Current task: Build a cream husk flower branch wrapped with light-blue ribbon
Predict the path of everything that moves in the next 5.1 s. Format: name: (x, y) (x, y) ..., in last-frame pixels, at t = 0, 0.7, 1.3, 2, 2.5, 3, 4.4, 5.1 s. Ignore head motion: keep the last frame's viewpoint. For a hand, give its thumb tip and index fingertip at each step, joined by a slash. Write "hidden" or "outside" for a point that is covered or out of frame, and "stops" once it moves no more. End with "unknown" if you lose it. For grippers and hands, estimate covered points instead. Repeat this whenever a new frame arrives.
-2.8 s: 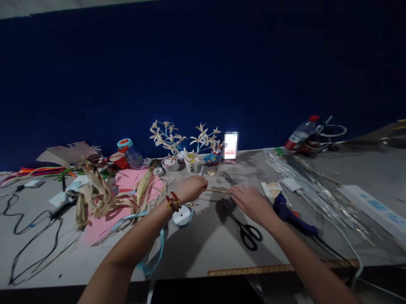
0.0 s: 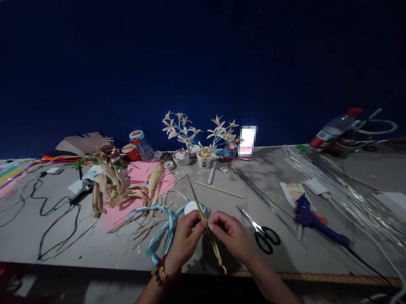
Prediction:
long cream corn husk piece: (205, 221) (204, 217) (205, 220) (207, 224) (205, 224) (202, 224) (162, 211) (171, 190)
narrow cream husk strip: hidden hidden hidden hidden hidden hidden (260, 219) (223, 234)
left hand: (205, 220)/(204, 228) (202, 219)/(203, 227) (202, 222)/(204, 229) (204, 226)/(205, 232) (203, 226)/(203, 233) (200, 226)/(201, 233) (158, 215)/(155, 224) (214, 215)/(212, 223)
right hand: (210, 224)/(213, 231) (209, 221)/(208, 223) (209, 223)/(210, 226) (212, 225)/(212, 230) (212, 228)/(212, 230) (207, 226)/(209, 232) (257, 201)/(260, 210) (218, 222)/(217, 232)

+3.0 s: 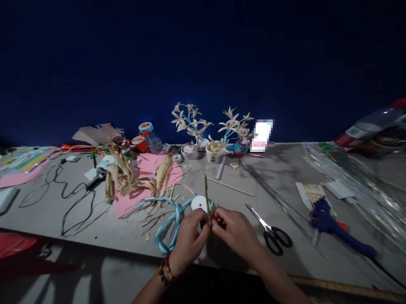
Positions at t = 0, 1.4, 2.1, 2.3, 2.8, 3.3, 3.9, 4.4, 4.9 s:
long cream corn husk piece: (209, 220) (169, 203) (179, 183) stops
narrow cream husk strip: hidden (273, 221) (231, 231) (221, 224) (215, 218) (215, 221) (215, 223) (213, 221) (212, 220)
left hand: (207, 221)/(207, 228) (165, 207)/(162, 215) (222, 211)/(219, 219) (209, 204)/(206, 212) (207, 207)/(207, 216) (201, 216)/(212, 216) (209, 221)/(209, 228) (208, 215)/(210, 214) (209, 214)/(211, 218)
right hand: (214, 222)/(215, 228) (270, 201)/(273, 211) (225, 219)/(224, 229) (227, 233)/(230, 238) (222, 218)/(221, 214) (217, 220)/(220, 225) (220, 219)/(223, 228) (214, 217)/(214, 228) (215, 227)/(211, 228)

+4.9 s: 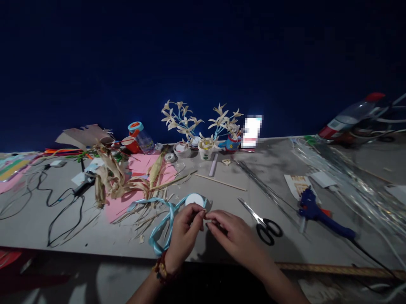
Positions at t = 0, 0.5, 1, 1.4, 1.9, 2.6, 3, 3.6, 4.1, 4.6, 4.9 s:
narrow cream husk strip: (206, 217) (210, 216) (209, 214) (208, 216) (208, 219) (209, 213) (212, 216) (212, 214) (212, 211) (214, 213) (214, 215)
left hand: (203, 211)/(205, 215) (205, 214)/(202, 213) (202, 213)/(200, 211) (201, 213)/(200, 210) (205, 216)/(207, 219) (205, 217)/(206, 208) (210, 222)/(214, 219) (207, 223)/(211, 211) (207, 217)/(211, 220) (209, 220)/(211, 217) (207, 218)/(209, 222)
right hand: (209, 224)/(205, 225) (218, 216)/(219, 215) (215, 214)/(212, 214) (215, 218)/(212, 221) (215, 219)/(209, 218) (215, 207)/(214, 212) (217, 204)/(218, 209) (220, 199)/(222, 204) (221, 200)/(220, 204) (226, 199)/(225, 204) (228, 200)/(226, 205)

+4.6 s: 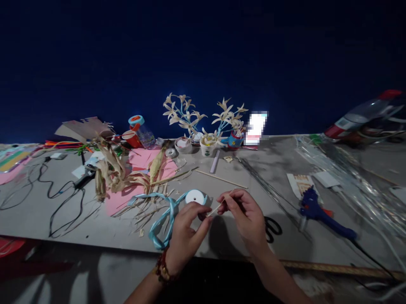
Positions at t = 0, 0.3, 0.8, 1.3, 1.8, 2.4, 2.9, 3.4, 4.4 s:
narrow cream husk strip: (214, 209) (215, 212) (214, 213) (209, 211) (212, 223) (206, 216) (209, 219) (208, 220) (217, 220)
left hand: (209, 217)/(212, 214) (207, 215)/(209, 218) (206, 215)/(208, 218) (202, 213)/(203, 206) (203, 219)/(207, 220) (203, 212)/(202, 216) (205, 218)/(203, 219) (209, 221)/(205, 219) (206, 210)/(205, 211)
right hand: (227, 196)/(226, 201) (229, 197)/(227, 202) (227, 210)/(220, 206) (216, 214)/(212, 217) (209, 218)/(214, 221) (216, 223)/(205, 220) (216, 221)/(207, 217) (213, 221)/(208, 220) (216, 220)/(211, 221)

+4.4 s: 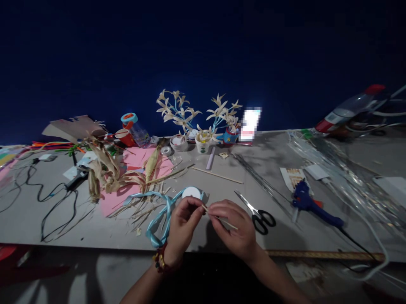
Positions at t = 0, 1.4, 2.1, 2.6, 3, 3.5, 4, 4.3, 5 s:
narrow cream husk strip: (214, 215) (205, 212) (212, 212) (212, 210) (211, 210) (212, 214) (210, 212) (214, 212) (214, 212)
left hand: (203, 206)/(202, 207) (200, 202)/(198, 204) (204, 207)/(203, 208) (207, 210)/(205, 214) (204, 210)/(203, 211) (207, 211)/(206, 215) (211, 212)/(208, 217) (207, 210)/(206, 216) (204, 209)/(207, 210)
right hand: (213, 215)/(208, 216) (207, 220)/(208, 220) (216, 211)/(218, 212) (216, 206)/(216, 204) (215, 208)/(213, 207) (217, 213)/(213, 215) (214, 216)/(211, 214) (222, 206)/(219, 208) (227, 200)/(227, 204)

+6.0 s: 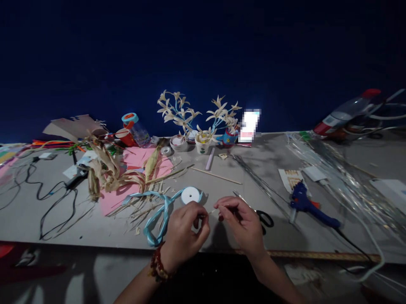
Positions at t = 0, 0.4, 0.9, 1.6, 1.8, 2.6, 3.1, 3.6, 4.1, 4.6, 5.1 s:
narrow cream husk strip: (213, 212) (212, 213) (213, 213) (215, 216) (217, 216) (218, 215) (217, 218) (218, 225) (217, 226) (218, 228) (215, 236)
left hand: (204, 218)/(206, 220) (202, 220)/(205, 221) (203, 219)/(205, 222) (204, 216)/(209, 217) (207, 219)/(210, 216) (214, 218)/(212, 218) (215, 216)/(212, 221) (218, 223)/(213, 227) (219, 223)/(213, 226) (219, 225)/(213, 230) (216, 227)/(214, 233)
right hand: (223, 207)/(220, 210) (223, 208)/(221, 210) (224, 205)/(223, 209) (229, 206)/(228, 210) (232, 203)/(230, 208) (235, 206)/(233, 209) (227, 221)/(221, 218) (221, 224)/(221, 226) (221, 227)/(221, 228) (219, 230)/(220, 229) (222, 229)/(222, 232)

